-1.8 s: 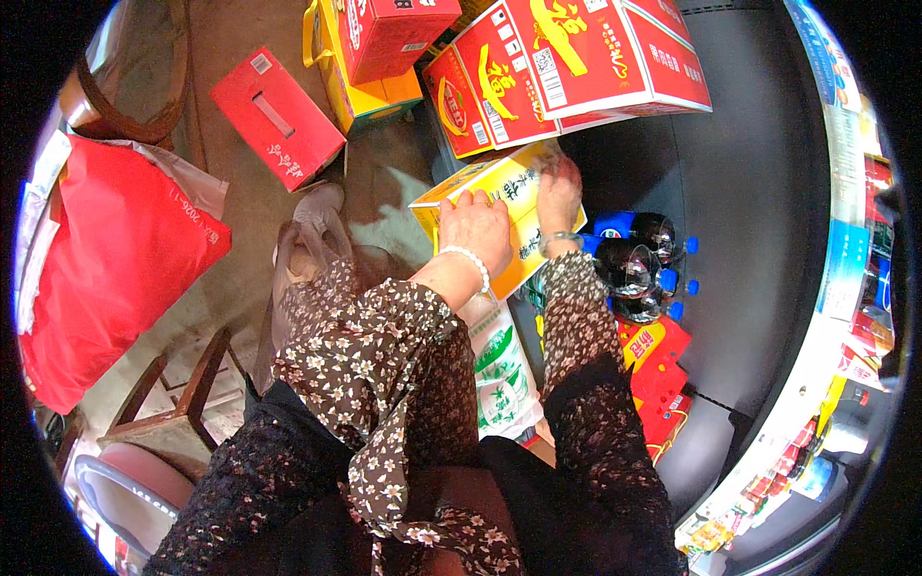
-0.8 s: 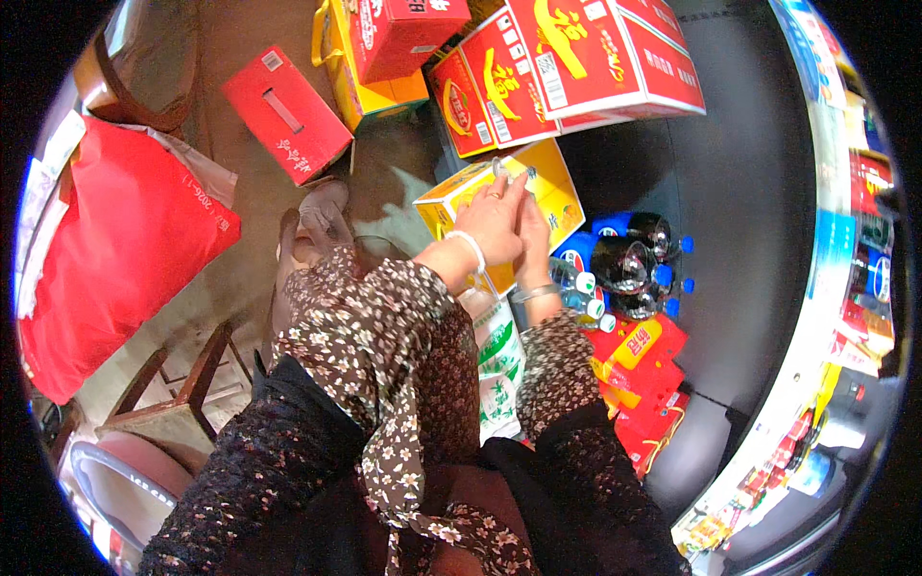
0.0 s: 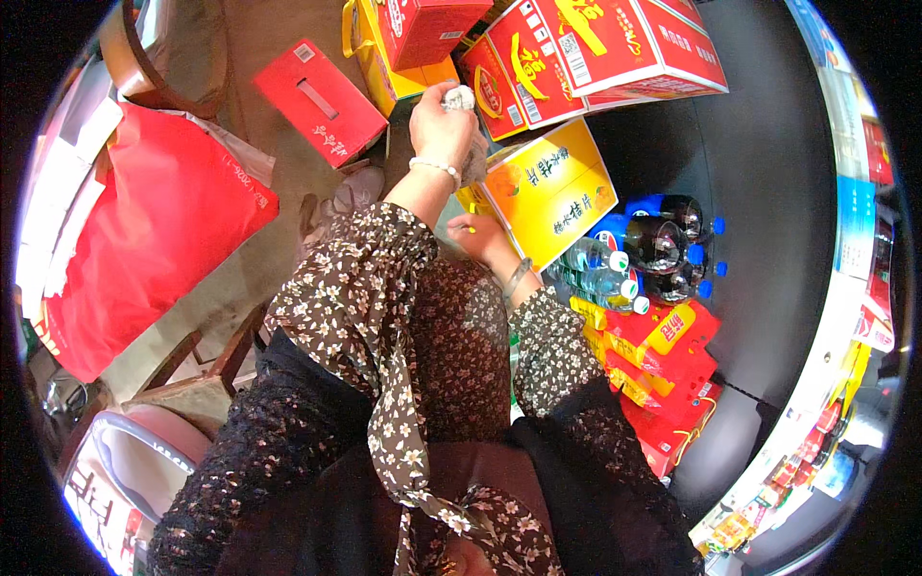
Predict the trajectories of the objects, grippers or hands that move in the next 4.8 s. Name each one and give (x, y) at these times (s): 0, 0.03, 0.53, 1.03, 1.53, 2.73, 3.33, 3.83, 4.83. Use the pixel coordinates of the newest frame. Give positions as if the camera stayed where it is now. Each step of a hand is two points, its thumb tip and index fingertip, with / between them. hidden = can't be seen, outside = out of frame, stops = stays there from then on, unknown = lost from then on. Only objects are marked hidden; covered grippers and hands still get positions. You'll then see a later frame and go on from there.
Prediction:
yellow gift box: (545, 193) (545, 193) (538, 184) (562, 171) (585, 163) (593, 168) (585, 166) (585, 166) (597, 166)
grey-white cleaning cloth: (467, 127) (466, 127) (451, 132) (477, 183) (477, 186) (496, 191) (503, 223) (502, 222) (524, 205)
left hand: (463, 116)/(452, 86) (463, 115)/(453, 85) (458, 118)/(454, 106) (498, 181)/(475, 154) (496, 182)/(481, 156) (518, 164)/(511, 153) (530, 180)/(514, 132) (534, 182)/(520, 136) (539, 162)/(528, 143)
right hand: (449, 232)/(452, 224) (450, 230)/(452, 224) (447, 194)/(444, 200) (480, 176)/(479, 183) (518, 165)/(513, 164) (541, 222)/(549, 209) (506, 227)/(515, 207) (503, 229)/(507, 217) (524, 207)/(542, 191)

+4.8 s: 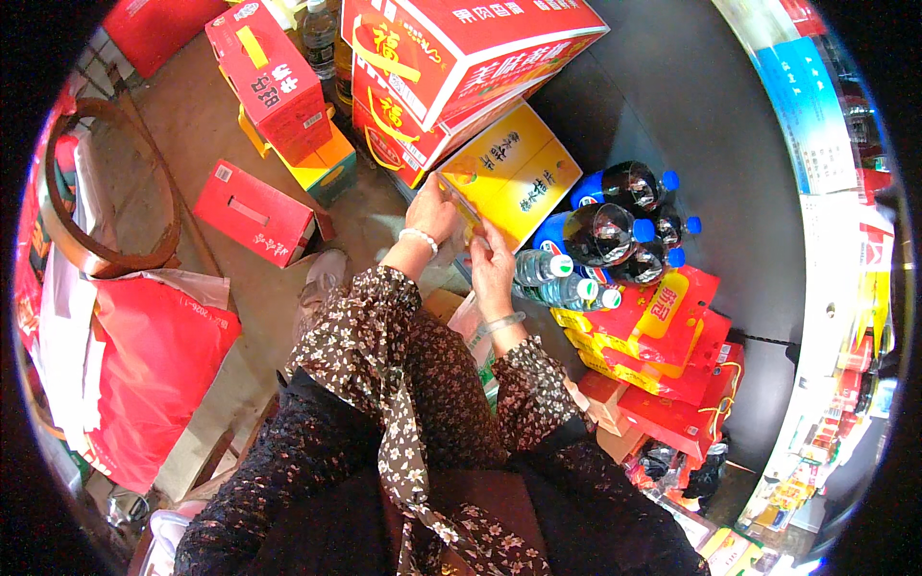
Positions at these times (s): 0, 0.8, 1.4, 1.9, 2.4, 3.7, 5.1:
yellow gift box: (509, 176) (483, 187) stops
grey-white cleaning cloth: (460, 239) (536, 166) (528, 167) (487, 178) (459, 194) (613, 134) (623, 150)
left hand: (457, 193)/(444, 177) (445, 196)/(431, 176) (414, 199)/(402, 177) (434, 194)/(423, 176) (421, 195)/(413, 176) (366, 130)/(376, 116) (402, 130)/(366, 86)
right hand: (459, 241)/(475, 218) (525, 169)/(538, 154) (519, 175)/(530, 169) (494, 204)/(488, 178) (467, 239)/(459, 218) (634, 105)/(624, 95) (620, 127)/(641, 102)

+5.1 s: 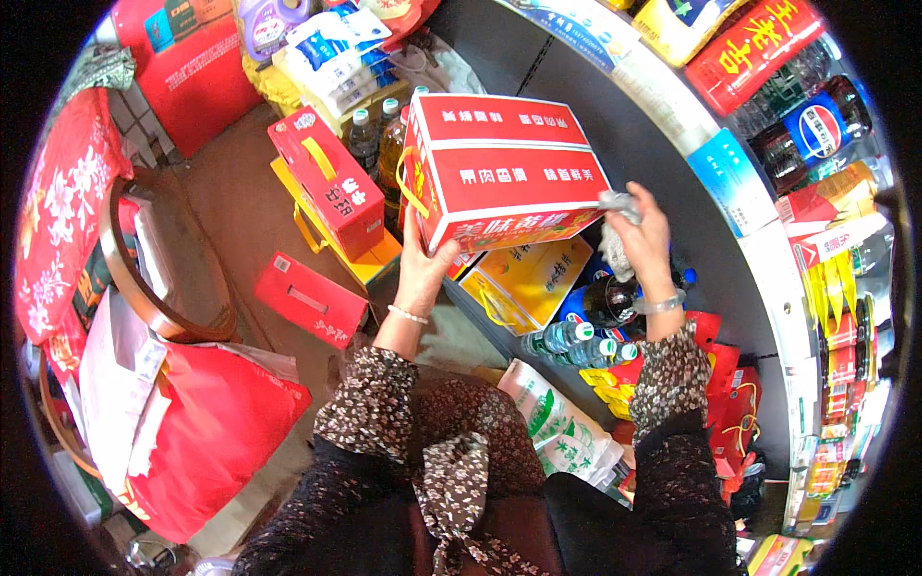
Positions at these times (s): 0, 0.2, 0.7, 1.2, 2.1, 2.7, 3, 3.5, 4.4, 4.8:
grey-white cleaning cloth: (618, 230) (564, 162) (571, 133) (474, 90) (538, 103) (577, 166) (570, 135) (494, 97) (410, 132) (409, 143)
left hand: (458, 240)/(419, 199) (462, 236)/(417, 201) (460, 239)/(416, 201) (458, 237)/(417, 205) (461, 235)/(413, 199) (452, 235)/(413, 199) (452, 235)/(413, 199) (466, 234)/(418, 199) (475, 231)/(418, 192) (375, 218)/(421, 197)
right hand: (613, 213)/(627, 188) (565, 183)/(567, 137) (559, 154)/(558, 126) (432, 113)/(440, 94) (520, 113)/(514, 99) (574, 191)/(566, 165) (565, 145)/(563, 121) (486, 114)/(482, 99) (416, 135)/(411, 129) (431, 175)/(434, 171)

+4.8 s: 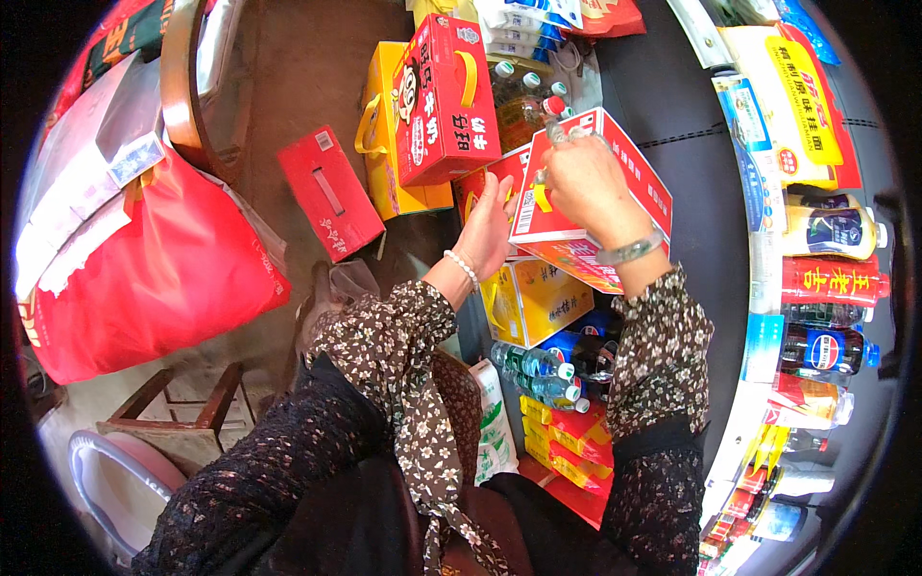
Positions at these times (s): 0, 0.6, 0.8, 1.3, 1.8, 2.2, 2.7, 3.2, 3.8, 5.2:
grey-white cleaning cloth: (562, 135) (527, 288) (542, 240) (636, 296) (634, 230) (646, 168) (616, 142) (643, 267) (655, 254) (553, 190)
red and white canned peach carton: (594, 202) (607, 206) (612, 207) (600, 215) (598, 212) (597, 205) (604, 207) (605, 203) (588, 207) (609, 225)
left hand: (486, 171)/(519, 178) (506, 175)/(532, 176) (495, 169)/(527, 174) (490, 168)/(518, 175) (516, 188)/(525, 177) (528, 206)/(520, 183) (531, 207)/(520, 182) (530, 199)/(518, 182) (556, 265)/(543, 245) (556, 232)/(569, 197)
right hand: (560, 175)/(562, 173) (510, 339)/(504, 321) (549, 279)/(539, 269) (619, 317)/(620, 305) (622, 250)/(636, 222) (641, 162)/(649, 156) (601, 158)/(601, 133) (641, 286)/(652, 262) (660, 255)/(666, 238) (632, 230)/(628, 212)

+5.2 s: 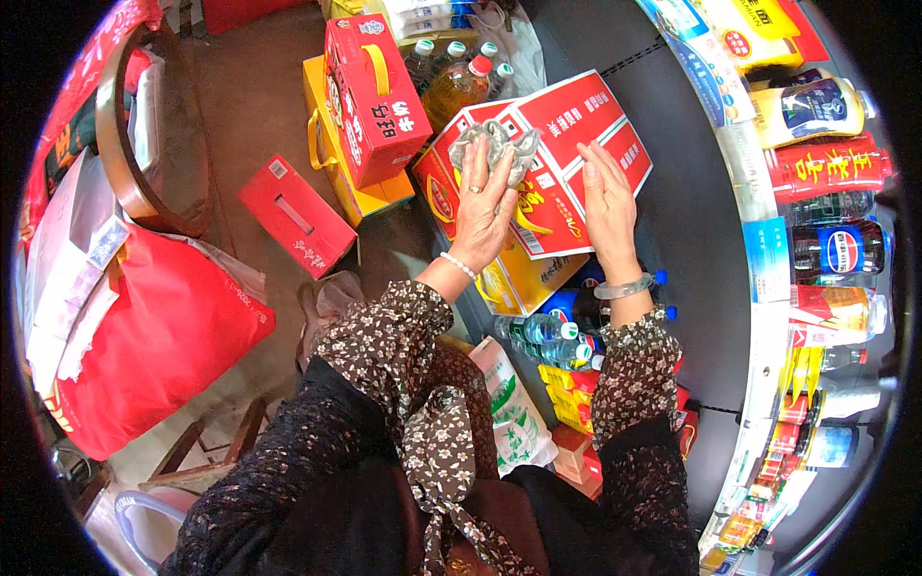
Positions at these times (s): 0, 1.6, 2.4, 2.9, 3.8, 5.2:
grey-white cleaning cloth: (494, 148) (473, 140) (543, 145) (544, 54) (510, 163) (538, 98)
left hand: (512, 191)/(513, 151) (467, 127)/(469, 142) (525, 153)/(521, 120) (531, 47)/(531, 38) (508, 179)/(506, 154) (538, 100)/(529, 83)
right hand: (589, 166)/(582, 149) (600, 177)/(616, 159) (622, 176)/(622, 153) (620, 177)/(622, 155) (613, 174)/(617, 151) (605, 172)/(613, 150)

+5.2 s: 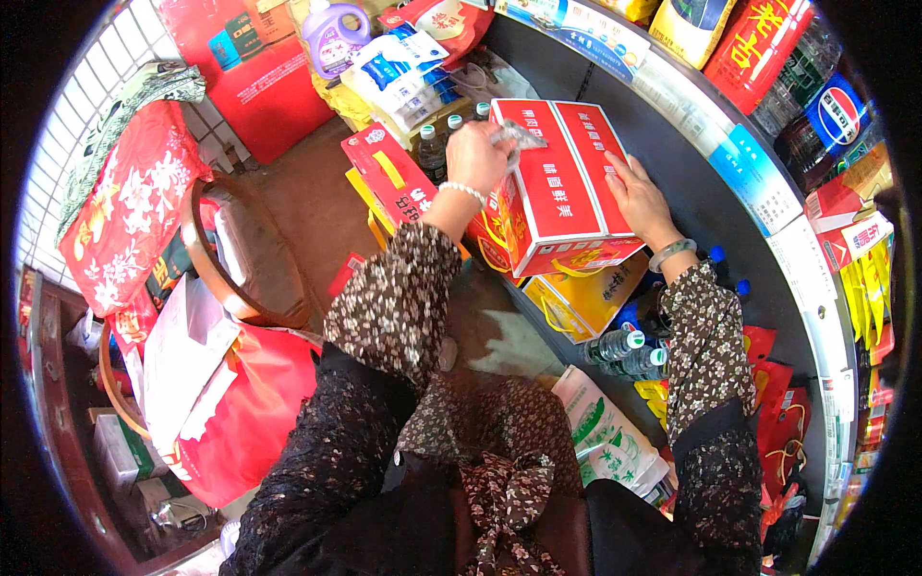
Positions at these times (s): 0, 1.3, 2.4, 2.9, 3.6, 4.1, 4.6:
grey-white cleaning cloth: (514, 141) (519, 219) (473, 142) (457, 205) (519, 115) (502, 180) (571, 189)
red and white canned peach carton: (565, 187) (567, 183) (573, 184) (585, 193) (590, 195) (587, 194) (600, 187)
left hand: (514, 143)/(502, 132) (511, 216)/(506, 206) (464, 142)/(465, 143) (450, 204)/(463, 197) (511, 119)/(517, 120) (499, 191)/(505, 185) (562, 195)/(555, 167)
right hand: (609, 176)/(610, 151) (639, 176)/(651, 160) (655, 161)/(668, 148) (651, 142)/(653, 153) (654, 144)/(655, 155) (651, 142)/(654, 156) (647, 142)/(648, 154)

